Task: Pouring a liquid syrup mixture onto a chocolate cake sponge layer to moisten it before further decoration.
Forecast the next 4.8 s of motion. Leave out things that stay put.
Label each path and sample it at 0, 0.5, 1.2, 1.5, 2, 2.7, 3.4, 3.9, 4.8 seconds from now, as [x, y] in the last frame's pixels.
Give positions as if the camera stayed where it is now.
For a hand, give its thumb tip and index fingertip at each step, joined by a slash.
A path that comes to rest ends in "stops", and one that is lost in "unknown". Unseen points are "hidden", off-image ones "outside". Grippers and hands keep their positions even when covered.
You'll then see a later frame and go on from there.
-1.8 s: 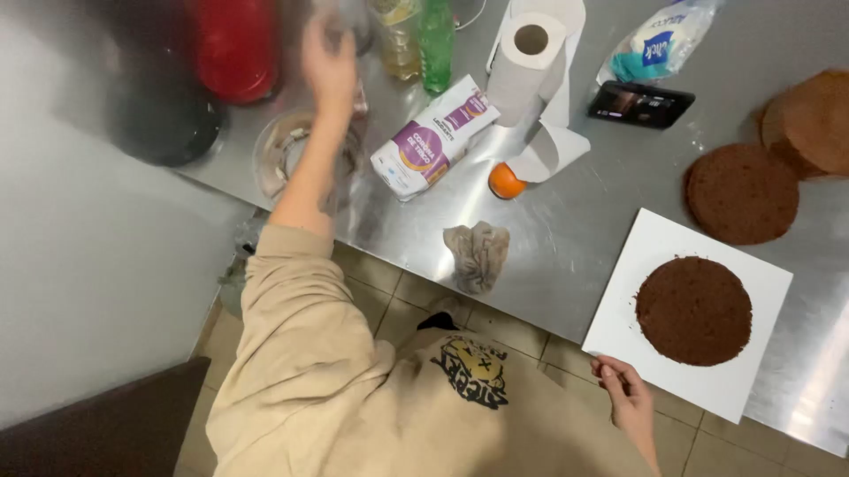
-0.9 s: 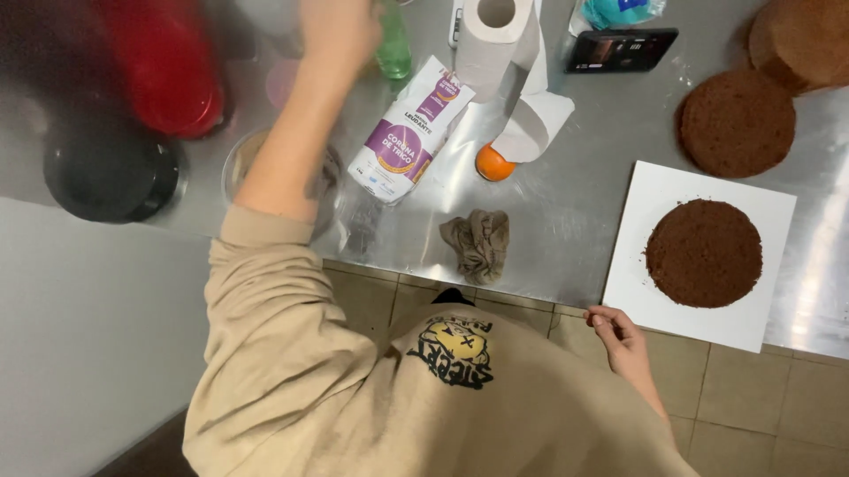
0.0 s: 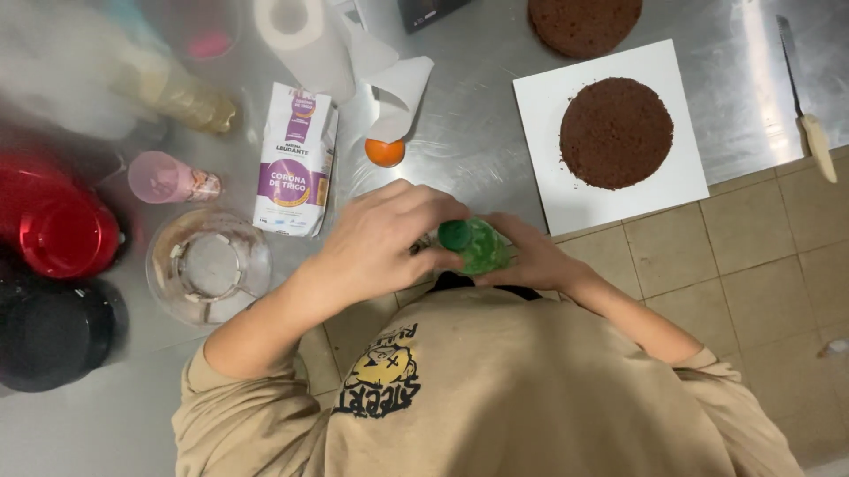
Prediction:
small green plastic bottle: [480, 246] [479, 252] [488, 227] [484, 231] [483, 239] [481, 244] [563, 223] [785, 71] outside
green bottle cap: [454, 236] [458, 238] [457, 206] [460, 212] [450, 218] [445, 227] [562, 181] outside outside
left hand: [452, 259]/[456, 211] [461, 253]/[482, 225] [477, 222]/[455, 174] [469, 247]/[464, 186] [459, 227]/[463, 203] [451, 236]/[459, 210] [585, 182]/[608, 163] outside outside
right hand: [480, 287]/[473, 221] [485, 284]/[474, 222] [479, 258]/[488, 202] [477, 261]/[482, 211] [482, 272]/[482, 218] [482, 276]/[477, 221] [567, 250]/[577, 198] [779, 79]/outside outside

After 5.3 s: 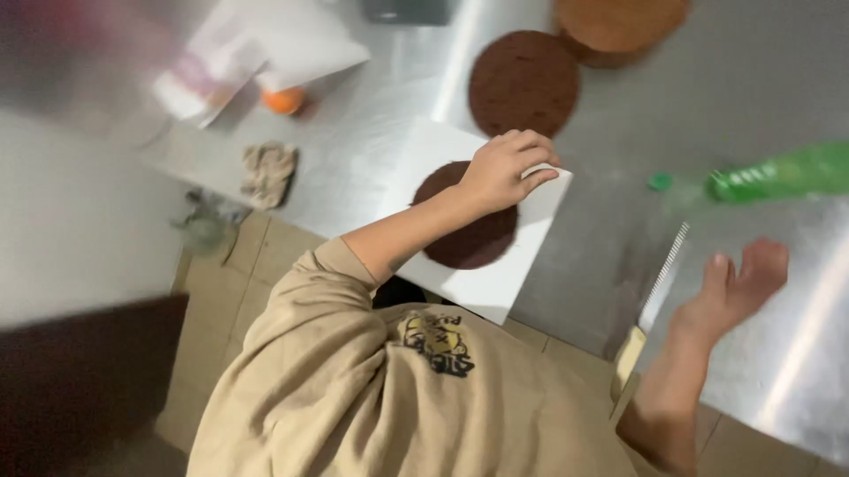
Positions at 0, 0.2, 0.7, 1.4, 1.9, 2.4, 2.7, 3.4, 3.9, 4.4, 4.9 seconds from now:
large clear labelled syrup bottle: [59, 237] [59, 237] [59, 237] outside [273, 137] [539, 266] [577, 296] [591, 300] [588, 311] [594, 306] [605, 310]
white bottle cap: hidden hidden hidden hidden hidden [552, 248] [615, 312] [622, 341] [621, 345] [604, 333] [602, 329]
serrated knife with cream handle: [653, 302] [653, 302] [653, 302] [653, 302] [653, 302] [660, 362] [702, 352] [693, 284] stops
left hand: [552, 178]/[551, 164] [400, 155]/[394, 146] [108, 29]/[56, 16] [61, 2]/outside [249, 144]/[229, 53] [543, 329]/[560, 257] [578, 349]/[593, 292] [574, 341]/[594, 287] [568, 347]/[590, 289] [563, 337]/[585, 276] [550, 343]/[589, 290]
right hand: [705, 264]/[764, 253] [615, 281]/[639, 263] [444, 286]/[448, 276] [405, 312]/[409, 298] [472, 348]/[479, 332] [619, 388]/[634, 373] [674, 385]/[679, 370] [598, 348]/[642, 332] [597, 344]/[634, 333] [588, 340]/[609, 320] [612, 359]/[580, 325]

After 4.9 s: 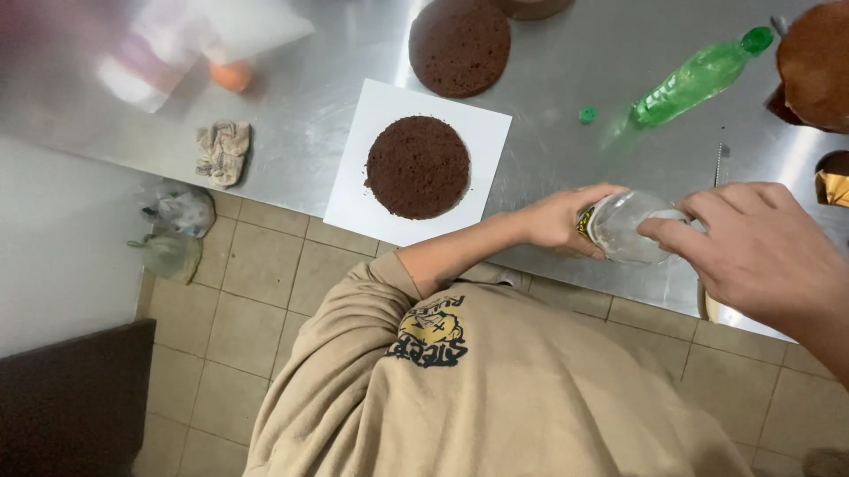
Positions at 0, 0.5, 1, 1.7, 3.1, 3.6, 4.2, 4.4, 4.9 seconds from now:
small green plastic bottle: [694, 81] [694, 81] [694, 81] [694, 81] [694, 81] [694, 81] [694, 81] [713, 84] [667, 170]
large clear labelled syrup bottle: [626, 225] [629, 218] [634, 217] [632, 223] [629, 229] [612, 245] [801, 297] [842, 311] outside
white bottle cap: [677, 223] [677, 214] [694, 214] [697, 222] [766, 190] [721, 215] stops
left hand: [600, 260]/[633, 196] [614, 258]/[634, 186] [616, 256]/[638, 184] [613, 258]/[639, 186] [603, 269]/[635, 189] [576, 276]/[609, 186] [668, 150]/[667, 71] [699, 135]/[694, 51] [647, 197]/[668, 139]
right hand: [691, 253]/[650, 225] [665, 240]/[687, 208] [673, 249]/[696, 197] [691, 253]/[688, 218] [724, 205]/[744, 178] [606, 281]/[653, 205] [723, 325]/[770, 288] [784, 358]/outside [814, 324]/outside

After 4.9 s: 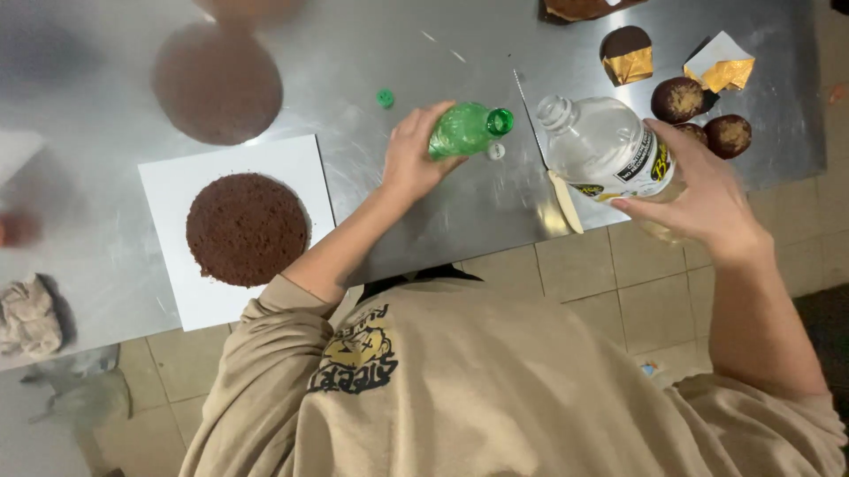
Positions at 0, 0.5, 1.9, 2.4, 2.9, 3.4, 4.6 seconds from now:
small green plastic bottle: [466, 130] [465, 148] [473, 150] stops
large clear labelled syrup bottle: [624, 156] [632, 159] [641, 146] [650, 143] [655, 137] stops
left hand: [466, 158]/[452, 103] [455, 175]/[445, 122] [461, 177]/[452, 124] [461, 178]/[454, 126] stops
right hand: [618, 207]/[654, 124] [642, 204]/[662, 124] [676, 192]/[675, 121] [692, 187]/[694, 108] [696, 181]/[695, 98] [702, 177]/[700, 92] [713, 174]/[702, 86]

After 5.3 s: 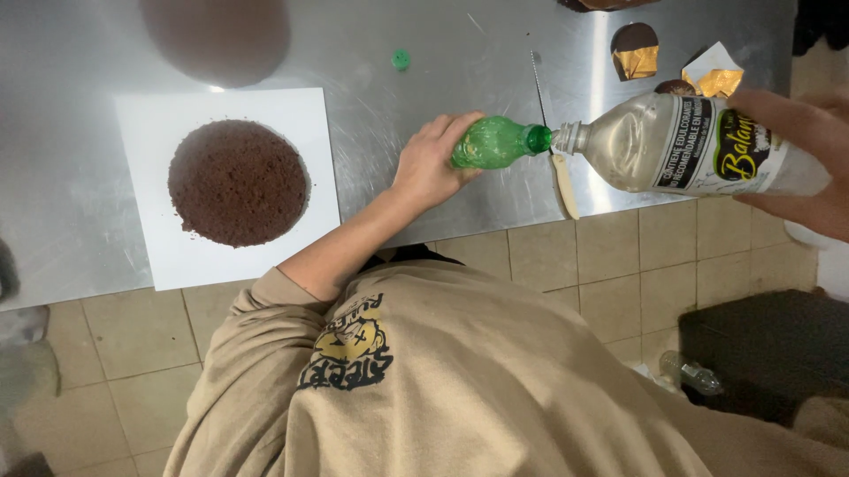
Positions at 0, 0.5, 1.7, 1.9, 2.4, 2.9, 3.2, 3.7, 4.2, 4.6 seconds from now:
large clear labelled syrup bottle: [690, 144] [690, 144] [658, 139] [652, 131] [607, 137] [606, 139] [606, 140] [617, 137] [669, 133] [668, 138]
right hand: [740, 192]/[734, 103] [748, 187]/[735, 93] [734, 181]/[707, 83] [718, 176]/[699, 77] [746, 139]/[679, 66] [744, 151]/[678, 69] [747, 142]/[674, 64] [751, 149]/[683, 65] [727, 173]/[730, 63] [670, 175]/[705, 82]

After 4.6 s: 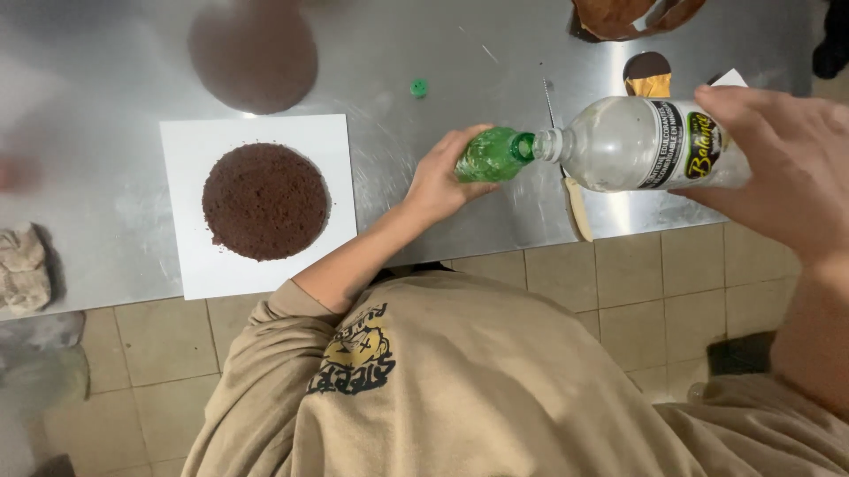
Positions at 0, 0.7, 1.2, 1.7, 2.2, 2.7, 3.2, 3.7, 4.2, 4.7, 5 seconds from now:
small green plastic bottle: [494, 155] [508, 119] [497, 130] [499, 129] [501, 147] [515, 166] [516, 167] [517, 169] [517, 170] [493, 168] [490, 164]
green bottle cap: [419, 89] [419, 89] [419, 89] [419, 89] [419, 89] [419, 89] [419, 89] [419, 89] [419, 89] [419, 89] [475, 63]
large clear labelled syrup bottle: [657, 144] [669, 7] outside [579, 8] stops
white bottle cap: hidden [558, 136] [558, 136] [558, 136] [580, 117] [574, 143] [572, 142] [576, 141] [609, 79] [585, 79] [574, 79]
left hand: [496, 188]/[489, 126] [521, 155]/[501, 88] [511, 161]/[491, 102] [512, 160]/[495, 102] [510, 178]/[496, 121] [516, 198]/[514, 137] [517, 202]/[513, 141] [516, 201]/[512, 140] [510, 204]/[508, 146] [496, 201]/[487, 143] [495, 198]/[479, 140]
right hand: [673, 186]/[700, 96] [600, 73]/outside outside [575, 49]/[614, 7] [574, 135]/[577, 107] [582, 161]/[563, 138] [565, 165]/[575, 128] [607, 161]/[565, 142] [605, 101]/[602, 74] [514, 83]/[520, 48] [475, 75]/[474, 49]

